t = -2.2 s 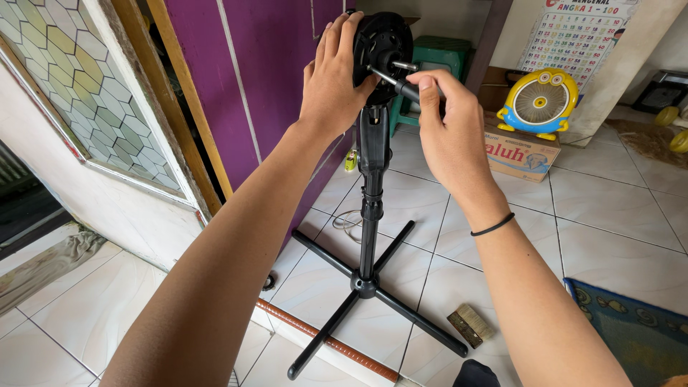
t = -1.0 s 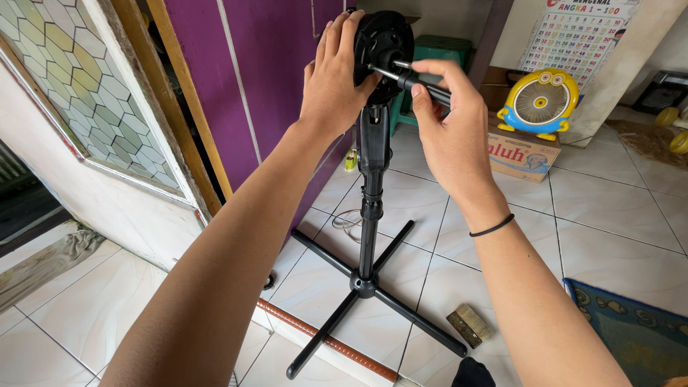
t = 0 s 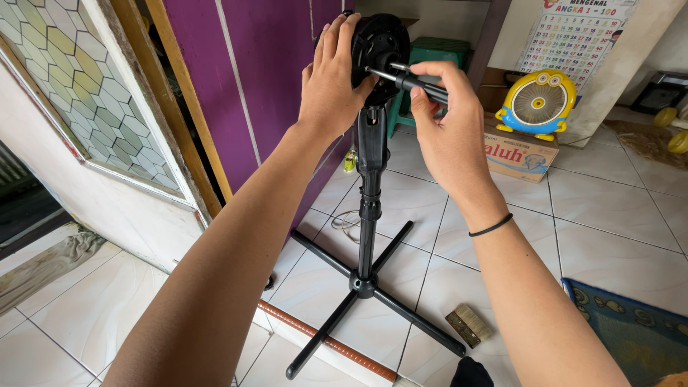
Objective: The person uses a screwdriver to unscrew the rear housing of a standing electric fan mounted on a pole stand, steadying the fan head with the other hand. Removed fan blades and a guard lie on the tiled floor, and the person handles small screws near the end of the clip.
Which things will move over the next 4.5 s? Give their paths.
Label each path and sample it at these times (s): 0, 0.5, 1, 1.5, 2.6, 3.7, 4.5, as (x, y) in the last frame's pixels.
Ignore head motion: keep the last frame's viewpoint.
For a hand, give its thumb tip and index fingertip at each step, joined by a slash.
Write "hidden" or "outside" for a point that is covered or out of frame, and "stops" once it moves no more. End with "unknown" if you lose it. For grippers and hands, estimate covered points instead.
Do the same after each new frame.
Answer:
right hand: (412, 88)/(414, 73) (412, 89)/(408, 87) (414, 90)/(410, 81) (416, 80)/(405, 78) (414, 88)/(406, 79) (407, 91)/(406, 74) (408, 88)/(400, 78)

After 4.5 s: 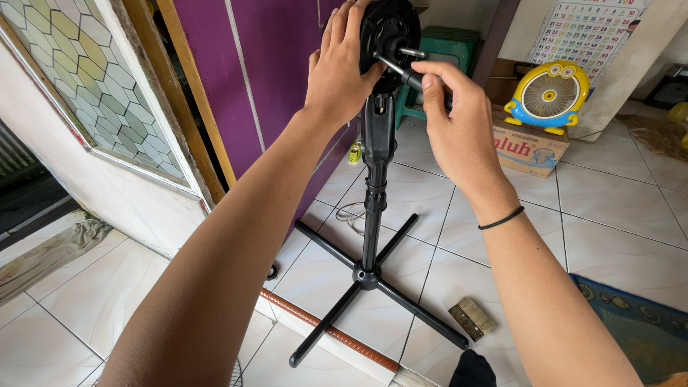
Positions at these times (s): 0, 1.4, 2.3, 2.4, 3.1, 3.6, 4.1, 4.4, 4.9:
black-handled screwdriver: (412, 78) (405, 73) (419, 79) (422, 74) (428, 75) (428, 97) (405, 99) (397, 93) (400, 92)
small metal screw: (375, 55) (382, 60) (390, 61) (392, 54) (398, 57) (400, 80) (381, 80) (377, 67) hidden
left hand: (382, 67)/outside (386, 71)/(370, 8) (363, 99)/(345, 45) (355, 91)/(343, 47) (337, 82)/(330, 51) (353, 84)/(348, 59) (358, 87)/(358, 75) (360, 86)/(361, 68) (362, 88)/(365, 68)
right hand: (421, 76)/(412, 67) (404, 83)/(385, 60) (425, 94)/(394, 61) (425, 84)/(395, 54) (435, 89)/(404, 57) (432, 103)/(407, 82) (407, 106)/(389, 82) (401, 96)/(386, 66) (406, 90)/(389, 57)

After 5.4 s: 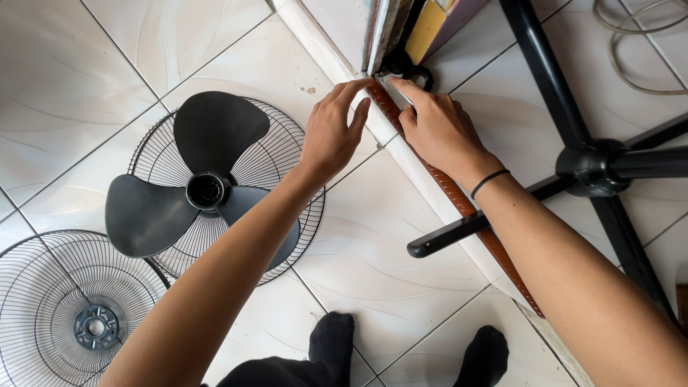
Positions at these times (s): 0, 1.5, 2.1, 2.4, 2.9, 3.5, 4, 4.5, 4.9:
black-handled screwdriver: (406, 103) (460, 81) (457, 80) (457, 64) (453, 62) (442, 97) stops
left hand: (368, 99)/(369, 82) (393, 75)/(379, 36) (407, 79)/outside (406, 63)/outside (402, 61)/outside (393, 97)/(387, 11) stops
right hand: (411, 110)/(394, 81) (451, 88)/(445, 57) (452, 82)/(449, 83) (453, 64)/(449, 65) (446, 63)/(443, 60) (441, 101)/(433, 92) stops

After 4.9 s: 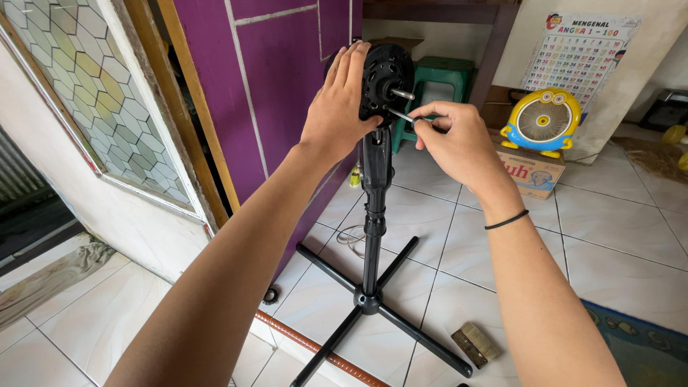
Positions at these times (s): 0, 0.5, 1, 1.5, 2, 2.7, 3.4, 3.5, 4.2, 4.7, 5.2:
left hand: (379, 122)/(365, 44) (378, 123)/(363, 44) (377, 121)/(364, 45) (376, 121)/(365, 45) (377, 118)/(368, 43) (377, 121)/(364, 45) (382, 160)/(350, 112) (387, 159)/(351, 106) (380, 152)/(364, 109) (373, 156)/(363, 109) (373, 144)/(361, 109)
right hand: (419, 125)/(410, 119) (422, 127)/(421, 115) (425, 105)/(431, 138) (414, 116)/(430, 131) (417, 121)/(432, 131) (434, 99)/(429, 117) (433, 104)/(436, 108) (434, 104)/(436, 109) (434, 97)/(438, 103) (431, 109)/(433, 116) (435, 112)/(429, 112)

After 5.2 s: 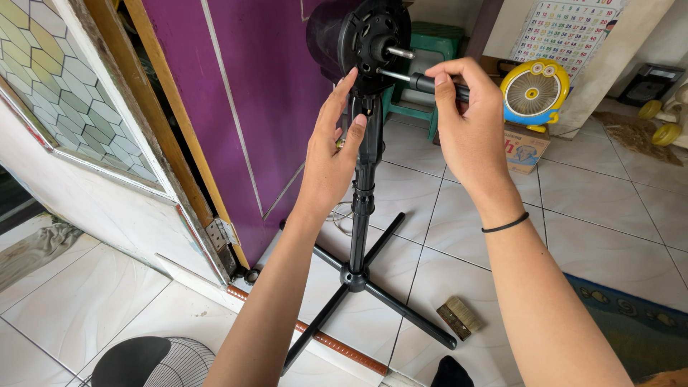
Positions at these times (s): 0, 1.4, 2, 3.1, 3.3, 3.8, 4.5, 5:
right hand: (436, 77)/(429, 77) (439, 79)/(434, 71) (440, 84)/(431, 79) (438, 71)/(432, 78) (439, 80)/(438, 72) (439, 71)/(428, 76) (441, 80)/(431, 74) (442, 70)/(438, 60)

